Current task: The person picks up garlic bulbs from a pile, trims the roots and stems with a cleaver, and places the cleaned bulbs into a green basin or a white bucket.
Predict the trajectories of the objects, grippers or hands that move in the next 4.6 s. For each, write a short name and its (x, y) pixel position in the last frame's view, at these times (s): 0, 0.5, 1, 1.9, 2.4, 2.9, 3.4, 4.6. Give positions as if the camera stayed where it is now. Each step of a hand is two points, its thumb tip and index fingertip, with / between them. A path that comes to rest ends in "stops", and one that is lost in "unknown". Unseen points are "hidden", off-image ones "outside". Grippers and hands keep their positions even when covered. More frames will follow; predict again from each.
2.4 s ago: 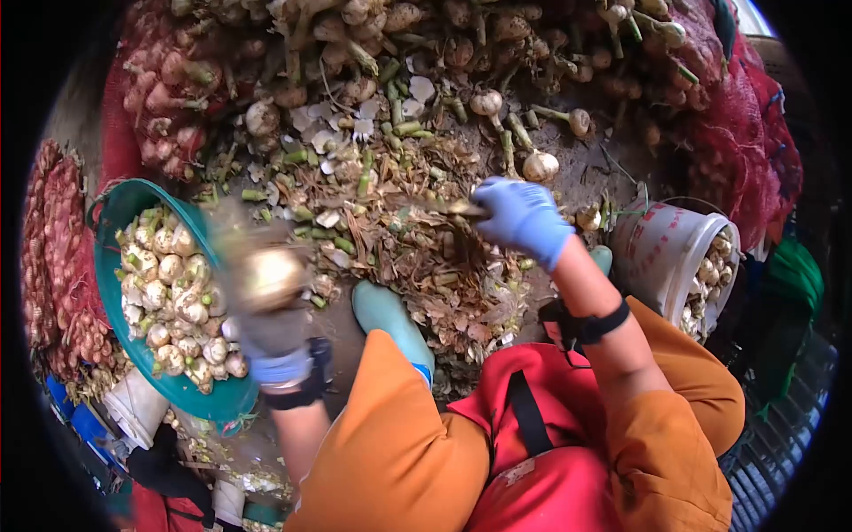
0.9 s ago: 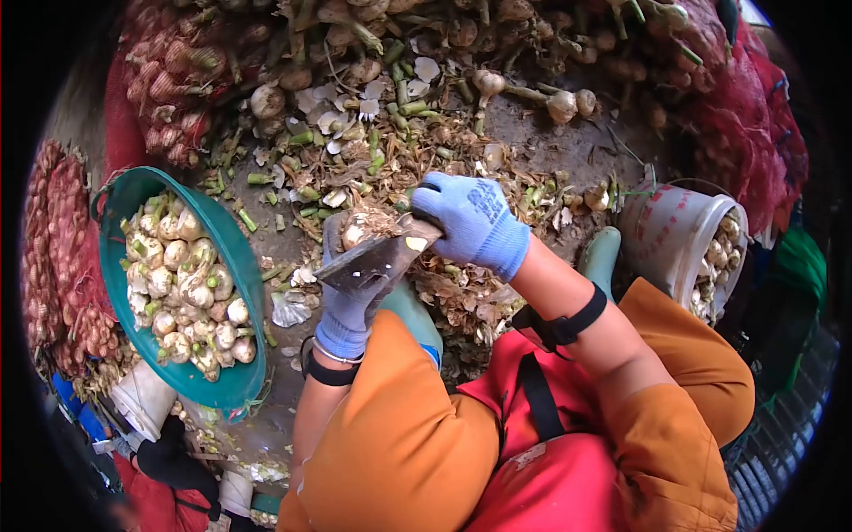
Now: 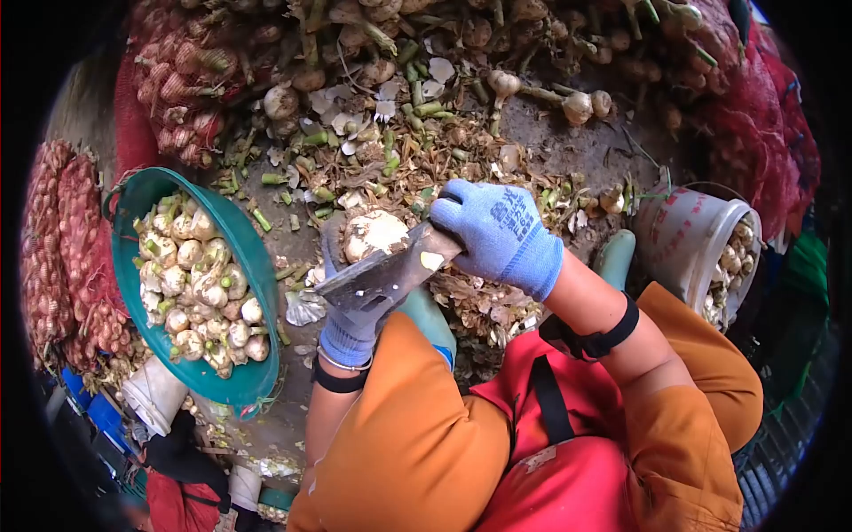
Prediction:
cleaver: (382, 273) (435, 133) (479, 129) (375, 263) (438, 114) (529, 109) (403, 227) (466, 115)
garlic bulb: (375, 235) (402, 231) (208, 306) hidden hidden hidden hidden hidden
garlic bulb: (503, 82) (503, 82) (503, 82) (374, 223) (416, 216) (120, 331) hidden hidden
garlic bulb: (576, 108) (576, 108) (576, 108) (576, 108) (576, 108) (576, 108) (379, 194) (431, 206)
left hand: (420, 261)/(403, 218) (442, 269)/(389, 206) (183, 283)/(196, 250) (421, 251)/(354, 201) (442, 241)/(378, 176) (175, 285)/(189, 248) (391, 221)/(384, 192) (454, 252)/(413, 188)
right hand: (441, 246)/(442, 220) (439, 194)/(443, 200) (491, 158)/(492, 142) (437, 240)/(428, 212) (422, 185)/(417, 189) (521, 121)/(527, 108) (422, 265)/(431, 249) (448, 179)/(450, 182)

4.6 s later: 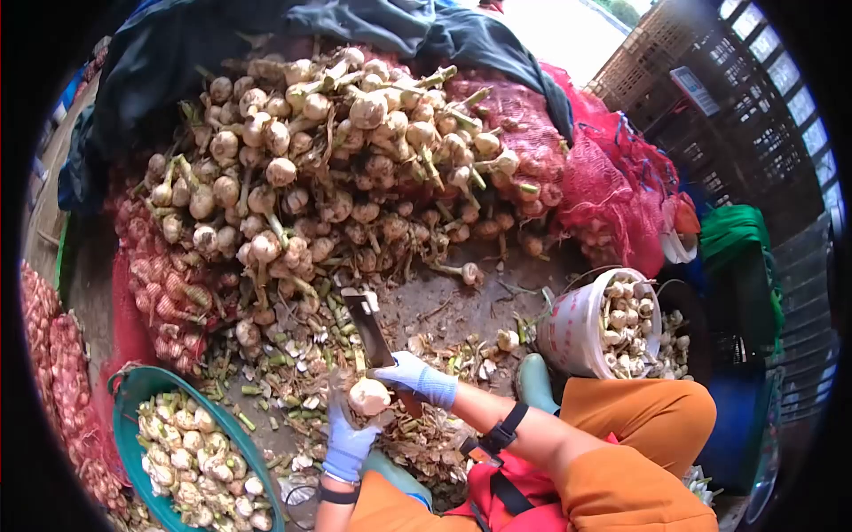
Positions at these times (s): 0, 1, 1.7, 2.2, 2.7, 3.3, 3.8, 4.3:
cleaver: (369, 330) (368, 402) (381, 379) (384, 362) (369, 360) (332, 441) (344, 340) (320, 287)
garlic bulb: (507, 340) (342, 406) (365, 436) (301, 423) hidden hidden hidden hidden
garlic bulb: (471, 274) (471, 274) (471, 274) (471, 274) (371, 339) (331, 413) (340, 404) (206, 449)
left hand: (384, 419)/(348, 385) (357, 415)/(338, 393) (368, 434)/(357, 414) (300, 412)/(297, 394) (335, 399)/(352, 391) (363, 428)/(343, 404) (352, 410)/(327, 389) (219, 428)/(232, 395)
right hand: (368, 375)/(372, 376) (382, 430)/(385, 421) (388, 383)/(390, 379) (400, 369)/(403, 363) (386, 371)/(385, 358) (362, 418)/(357, 403) (346, 386)/(350, 389) (347, 294)/(341, 279)

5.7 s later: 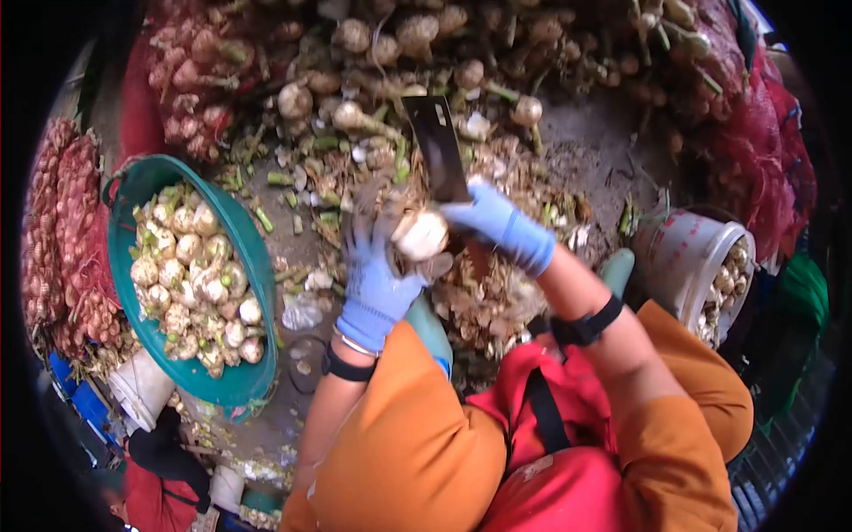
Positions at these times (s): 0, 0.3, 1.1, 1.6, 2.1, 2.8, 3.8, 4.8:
cleaver: (437, 149) (424, 203) (377, 249) (432, 150) (388, 131) (383, 276) (473, 185) (400, 283)
garlic bulb: (422, 234) (349, 254) hidden hidden hidden hidden hidden hidden
garlic bulb: (347, 116) (347, 116) (366, 235) (388, 262) (191, 284) hidden hidden hidden
garlic bulb: hidden (409, 102) (409, 102) (409, 102) (409, 102) (378, 244) (325, 255) hidden
garlic bulb: hidden hidden hidden hidden hidden (510, 165) (510, 165) (403, 239)
left hand: (444, 266)/(394, 208) (349, 247)/(339, 221) (397, 256)/(361, 226) (418, 275)/(378, 223) (184, 285)/(202, 243) (415, 269)/(375, 227) (292, 235)/(316, 208) (440, 265)/(414, 217)
right hand: (439, 211)/(438, 215) (444, 218)/(449, 207) (431, 243)/(435, 223) (445, 198)/(445, 192) (433, 164)/(437, 148) (432, 258)/(431, 235) (492, 199)/(499, 189) (451, 260)/(452, 235)

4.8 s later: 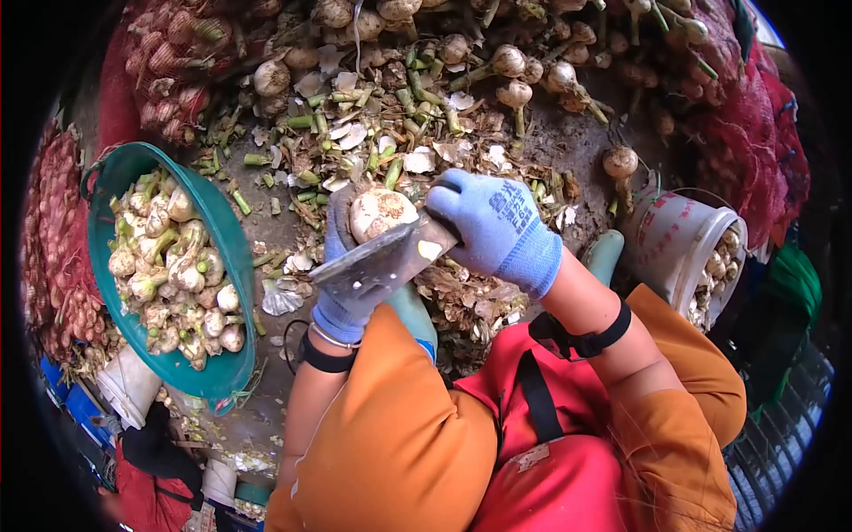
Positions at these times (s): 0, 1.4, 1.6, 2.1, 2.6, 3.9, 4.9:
cleaver: (379, 263) (430, 142) (371, 247) (411, 188) (426, 150) (462, 137) (465, 118)
garlic bulb: (514, 93) (372, 196) (371, 209) (386, 238) (322, 224) hidden hidden
garlic bulb: (509, 60) (509, 60) (509, 60) (509, 60) (509, 60) (411, 243) (314, 227)
left hand: (422, 243)/(393, 192) (386, 220)/(368, 180) (402, 243)/(377, 195) (398, 262)/(398, 221) (310, 216)/(301, 192) (444, 272)/(411, 207) (296, 205)/(291, 184)
right hand: (433, 238)/(435, 211) (433, 202)/(438, 180) (427, 226)/(426, 197) (421, 185)/(425, 171) (460, 174)/(462, 165) (461, 158)/(463, 149) (481, 143)/(483, 136)

